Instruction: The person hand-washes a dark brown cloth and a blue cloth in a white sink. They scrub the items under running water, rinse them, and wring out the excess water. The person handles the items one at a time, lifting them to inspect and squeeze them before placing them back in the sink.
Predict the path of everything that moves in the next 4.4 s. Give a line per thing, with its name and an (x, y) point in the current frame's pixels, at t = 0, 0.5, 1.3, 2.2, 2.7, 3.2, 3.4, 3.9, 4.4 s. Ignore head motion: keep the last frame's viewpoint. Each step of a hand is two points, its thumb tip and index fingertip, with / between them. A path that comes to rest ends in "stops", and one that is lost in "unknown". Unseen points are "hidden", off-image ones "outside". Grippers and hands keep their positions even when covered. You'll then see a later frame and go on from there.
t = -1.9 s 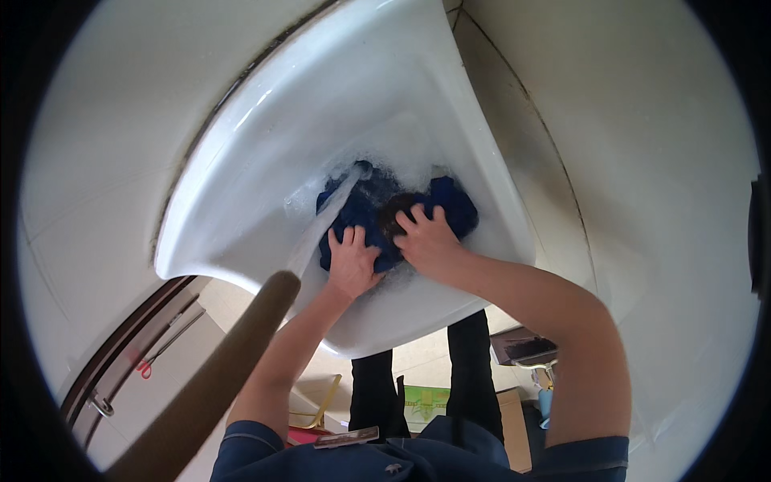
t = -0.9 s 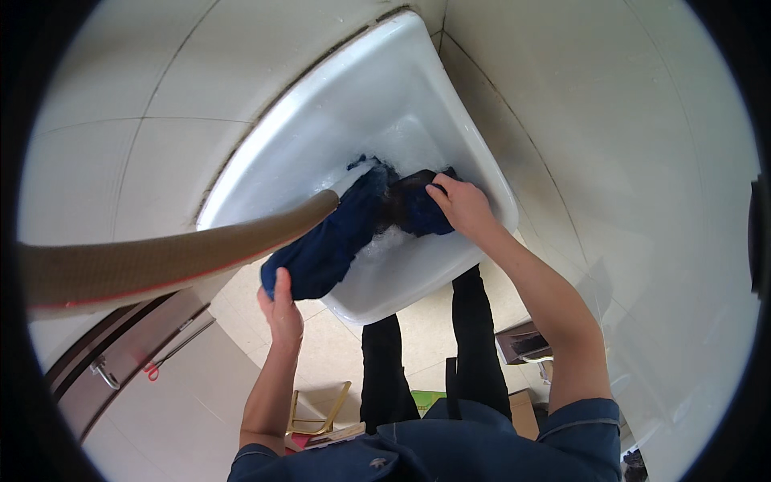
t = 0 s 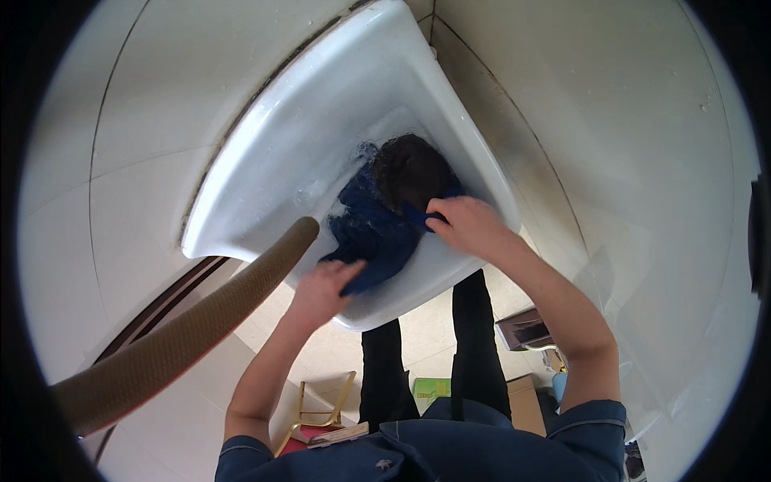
dark brown cloth: (410, 172) (393, 141) (390, 160) (401, 152) (395, 145) (395, 145) (395, 145) (385, 133) (401, 187)
navy blue cloth: (371, 235) (349, 207) (358, 197) (346, 224) (315, 313) (345, 213) (365, 197) (360, 203) (359, 212)
royal blue cloth: (436, 211) (425, 156) (425, 168) (422, 218) (422, 218) (422, 218) (422, 218) (422, 159) (445, 184)
left hand: (355, 295)/(356, 264) (385, 210)/(361, 172) (390, 237)/(374, 194) (307, 239)/(315, 232) (227, 374)/(253, 338) (294, 246)/(289, 234) (350, 233)/(328, 197) (360, 182)/(337, 171) (407, 256)/(369, 214)
right hand: (430, 223)/(436, 215) (380, 178)/(371, 152) (400, 226)/(383, 195) (415, 187)/(413, 158) (369, 259)/(347, 213) (376, 221)/(367, 181) (402, 196)/(392, 150) (357, 161)/(361, 142) (408, 246)/(398, 225)

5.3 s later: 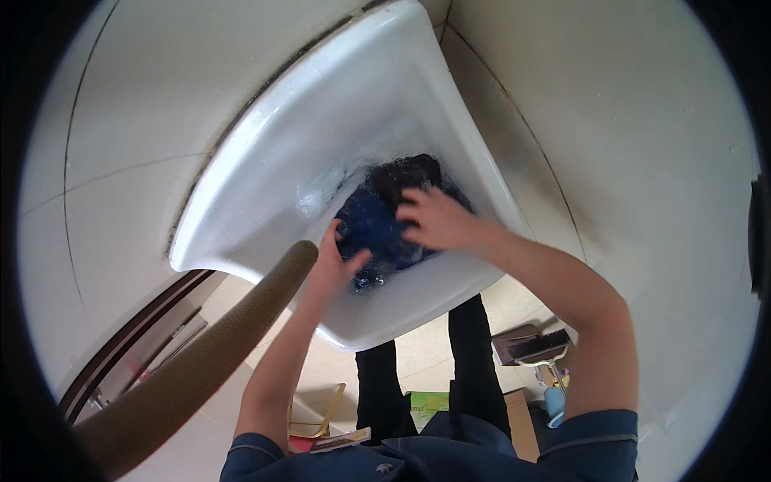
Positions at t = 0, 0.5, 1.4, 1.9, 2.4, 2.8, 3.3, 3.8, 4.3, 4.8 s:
dark brown cloth: (406, 181) (405, 196) (411, 227) (434, 209) (414, 189) (397, 193) (406, 216) (405, 204) (416, 206) (408, 201)
navy blue cloth: (367, 229) (342, 221) (341, 262) (371, 246) (346, 242) (350, 243) (341, 227) (358, 236) (324, 265) (326, 270)
royal blue cloth: (448, 205) (445, 215) (414, 177) (414, 177) (414, 177) (414, 177) (414, 177) (414, 177) (414, 177) (405, 184)
left hand: (371, 257)/(342, 222) (372, 246)/(365, 215) (325, 304)/(310, 293) (367, 308)/(368, 280) (387, 218)/(356, 187) (343, 205)/(335, 194) (373, 251)/(366, 216) (345, 197)/(338, 181) (285, 277)/(283, 268) (275, 319)/(271, 310)
right hand: (408, 237)/(400, 219) (378, 255)/(369, 230) (412, 276)/(417, 260) (434, 269)/(425, 235) (382, 204)/(377, 170) (385, 175)/(389, 158) (401, 255)/(395, 242) (369, 173)/(379, 156) (435, 240)/(445, 226) (420, 234)/(411, 215)

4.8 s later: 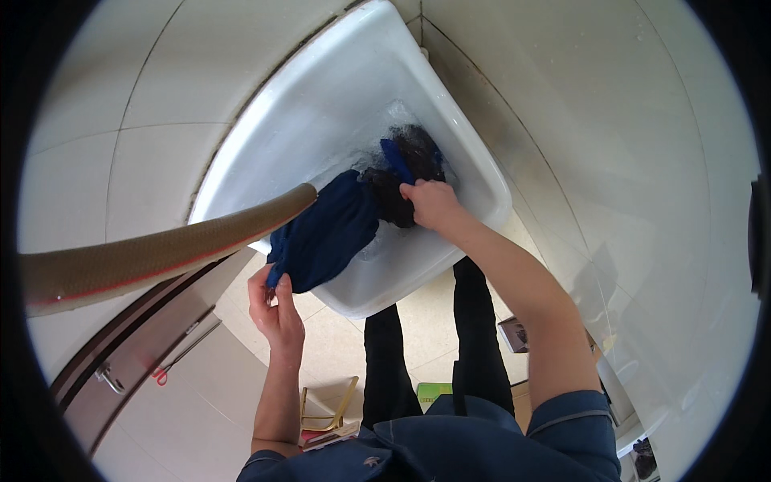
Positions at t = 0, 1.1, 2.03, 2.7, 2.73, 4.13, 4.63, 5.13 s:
dark brown cloth: (404, 181) (412, 253) (391, 147) (381, 153) (379, 155) (360, 210) (359, 179) (354, 217)
navy blue cloth: (325, 231) (338, 192) (333, 172) (358, 193) (358, 195) (339, 185) stops
royal blue cloth: (396, 160) (382, 169) (420, 166) stops
left hand: (280, 276)/(276, 269) (374, 195)/(367, 186) (369, 195)/(355, 178) (387, 217)/(371, 181) (387, 220)/(376, 185) (333, 192)/(357, 183) (323, 191)/(325, 188) (320, 193)/(343, 183)
right hand: (416, 210)/(407, 193) (432, 327)/(419, 299) (406, 195)/(397, 170) (382, 190)/(381, 155) (386, 192)/(383, 156) (333, 208)/(342, 200) (381, 199)/(370, 176) (319, 257)/(326, 249)

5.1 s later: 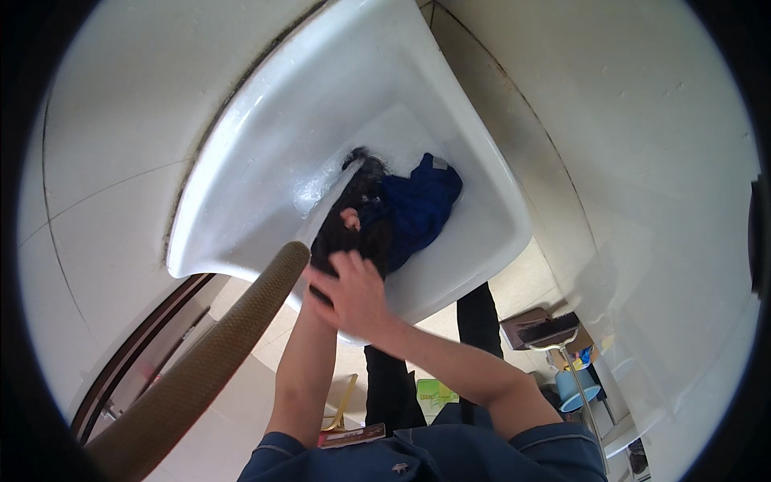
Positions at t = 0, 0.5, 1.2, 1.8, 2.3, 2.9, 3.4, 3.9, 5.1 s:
dark brown cloth: (353, 235) (369, 190) (350, 245) (342, 271) (392, 201) (373, 189) (371, 258) (391, 299) (387, 340)
left hand: (313, 205)/(338, 192) (313, 197)/(308, 193) (283, 281)/(270, 265) (269, 286)/(263, 266) (359, 269)/(352, 245) (341, 243)/(357, 233) (332, 267)/(348, 249) (344, 298)/(390, 271) (393, 372)/(389, 388)
right hand: (316, 287)/(323, 278) (378, 177)/(383, 169) (386, 275)/(383, 256) (385, 266)/(379, 246) (386, 180)/(386, 153) (368, 225)/(355, 191) (378, 301)/(379, 241) (401, 293)/(387, 249) (370, 268)/(377, 278)

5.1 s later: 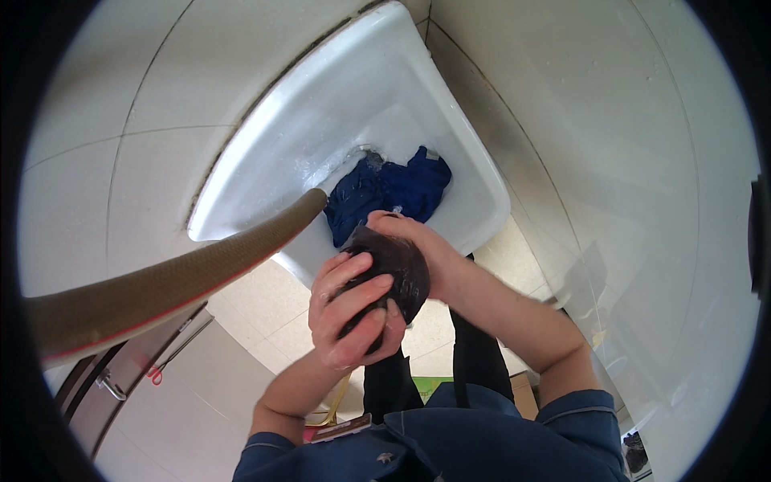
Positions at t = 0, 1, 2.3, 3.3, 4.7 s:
dark brown cloth: (385, 277) (372, 265) (533, 399) hidden hidden
left hand: (390, 305)/(387, 311) (406, 288)/(409, 277) unknown
right hand: (373, 222)/(378, 230) (339, 258)/(337, 242) unknown

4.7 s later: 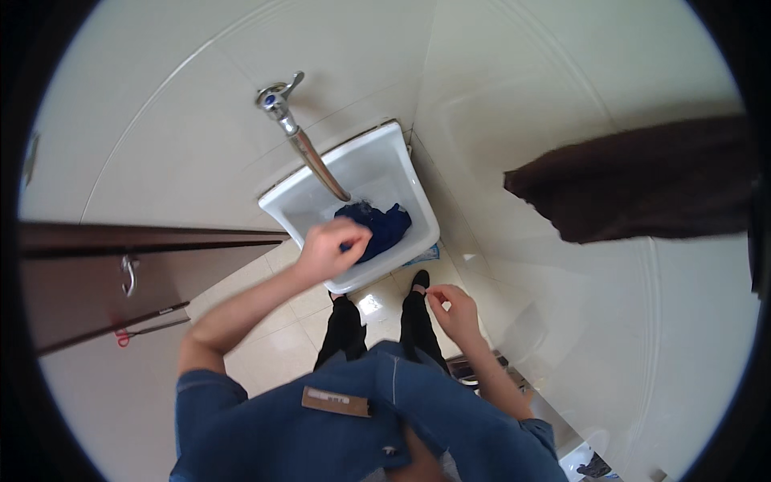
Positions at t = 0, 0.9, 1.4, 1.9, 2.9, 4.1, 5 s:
navy blue cloth: (361, 227) (368, 228) (389, 197) stops
royal blue cloth: (392, 225) (382, 187) (384, 206) (359, 216) (337, 229) (340, 222) (355, 209)
left hand: (369, 241)/(370, 239) (371, 246)/(365, 242) (349, 214)/(354, 216) (343, 215)/(360, 215) (324, 205)/(342, 205) (328, 200)/(347, 203) (332, 209)/(331, 210)
right hand: (434, 299)/(435, 293) (383, 193)/(389, 177) (368, 216)/(370, 208) (343, 219)/(349, 216) (322, 247)/(325, 232) (324, 241)/(326, 227) (366, 215)/(369, 206)

